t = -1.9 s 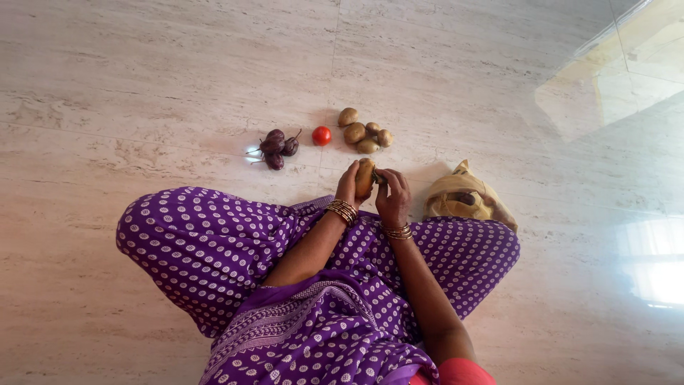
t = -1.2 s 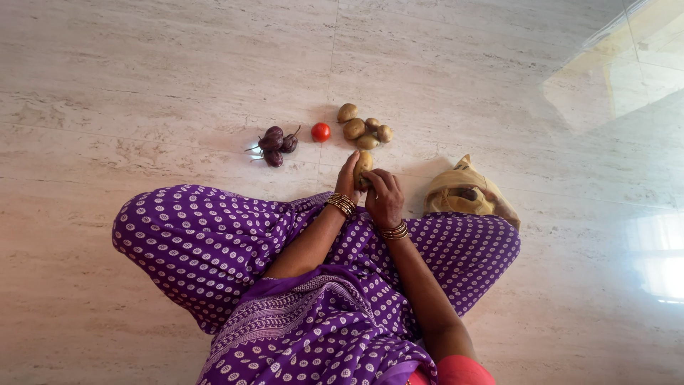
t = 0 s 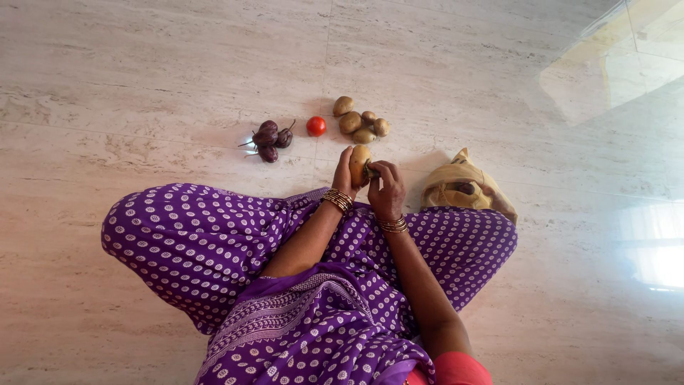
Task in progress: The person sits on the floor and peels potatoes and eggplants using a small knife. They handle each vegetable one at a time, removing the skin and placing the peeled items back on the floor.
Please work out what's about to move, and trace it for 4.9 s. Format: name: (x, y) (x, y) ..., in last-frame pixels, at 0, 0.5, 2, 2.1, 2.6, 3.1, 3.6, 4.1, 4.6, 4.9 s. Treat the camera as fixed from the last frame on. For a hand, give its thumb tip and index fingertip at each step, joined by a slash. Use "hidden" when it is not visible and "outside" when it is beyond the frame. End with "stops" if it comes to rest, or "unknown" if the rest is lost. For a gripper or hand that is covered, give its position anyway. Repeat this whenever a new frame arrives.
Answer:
left hand: (348, 146)/(362, 153) (344, 144)/(360, 152) (352, 149)/(368, 160) (352, 149)/(368, 160) (344, 148)/(359, 154) (351, 146)/(360, 156) (351, 145)/(361, 146) (357, 148)/(361, 149) (361, 151)/(361, 149) (362, 155)/(362, 153)
right hand: (374, 175)/(371, 165) (370, 177)/(365, 167) (382, 167)/(380, 159) (381, 166)/(380, 158) (361, 179)/(360, 166) (364, 181)/(360, 169) (366, 179)/(361, 168) (370, 181)/(363, 169) (375, 175)/(371, 164) (379, 169)/(374, 159)

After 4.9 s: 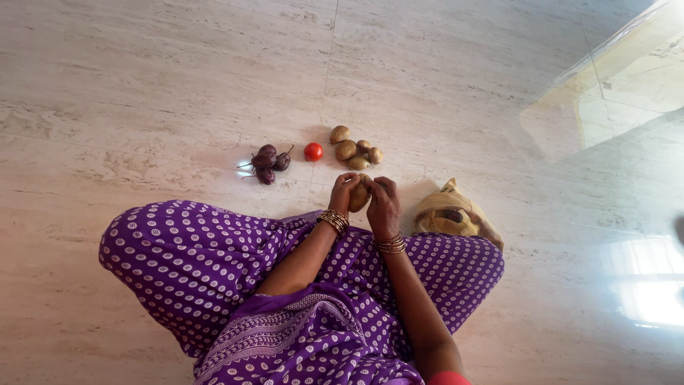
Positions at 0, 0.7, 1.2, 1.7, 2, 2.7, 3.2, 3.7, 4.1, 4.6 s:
large oval potato: (359, 194) (358, 184) (355, 182) (351, 184) (350, 181) (356, 186) stops
small dark scraping tool: (368, 182) (358, 195) (354, 198) (362, 194) (359, 193) (366, 189) (369, 187) hidden hidden hidden
left hand: (356, 177)/(356, 175) (353, 169)/(359, 176) (345, 166)/(355, 169) (333, 169)/(353, 170) (332, 167)/(351, 170) (348, 172)/(358, 174) stops
right hand: (373, 190)/(368, 181) (365, 199)/(360, 192) (361, 202)/(356, 195) (365, 198)/(364, 191) (364, 198)/(362, 192) (370, 193)/(368, 184) (374, 190)/(372, 181) (370, 191)/(369, 182) stops

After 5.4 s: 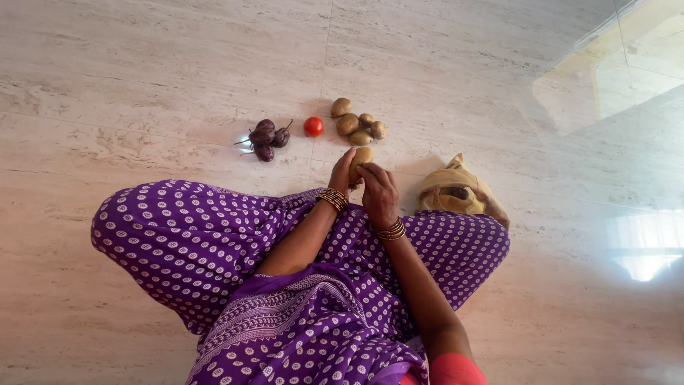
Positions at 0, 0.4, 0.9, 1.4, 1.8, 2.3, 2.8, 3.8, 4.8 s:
small dark scraping tool: hidden hidden (362, 168) (361, 170) (366, 165) (376, 162) (383, 165) (381, 166) (368, 167)
right hand: (368, 178)/(361, 167) (364, 184)/(355, 173) (369, 174)/(363, 165) (366, 174)/(364, 165) (373, 170)/(371, 161) (381, 165)/(379, 158) (386, 165)/(385, 156) (386, 165)/(383, 159) (373, 169)/(371, 160)

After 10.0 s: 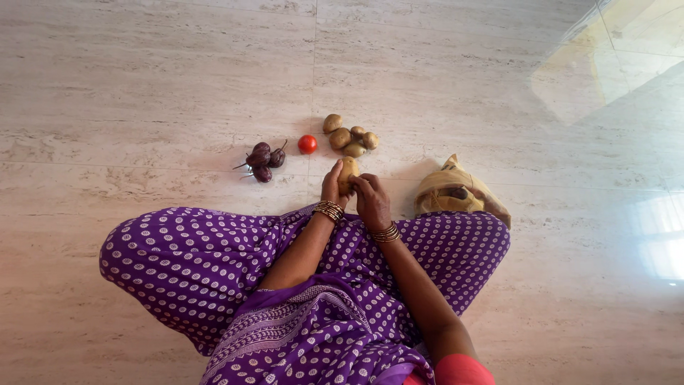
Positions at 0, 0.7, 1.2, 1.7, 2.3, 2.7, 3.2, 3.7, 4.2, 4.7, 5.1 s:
left hand: (339, 159)/(350, 164) (334, 164)/(348, 167) (337, 164)/(349, 167) (341, 164)/(352, 170) (347, 164)/(359, 173) (344, 161)/(357, 170) (341, 160)/(351, 164) (342, 165)/(353, 168) (339, 163)/(353, 167) (346, 167)/(359, 171) (350, 168)/(360, 173)

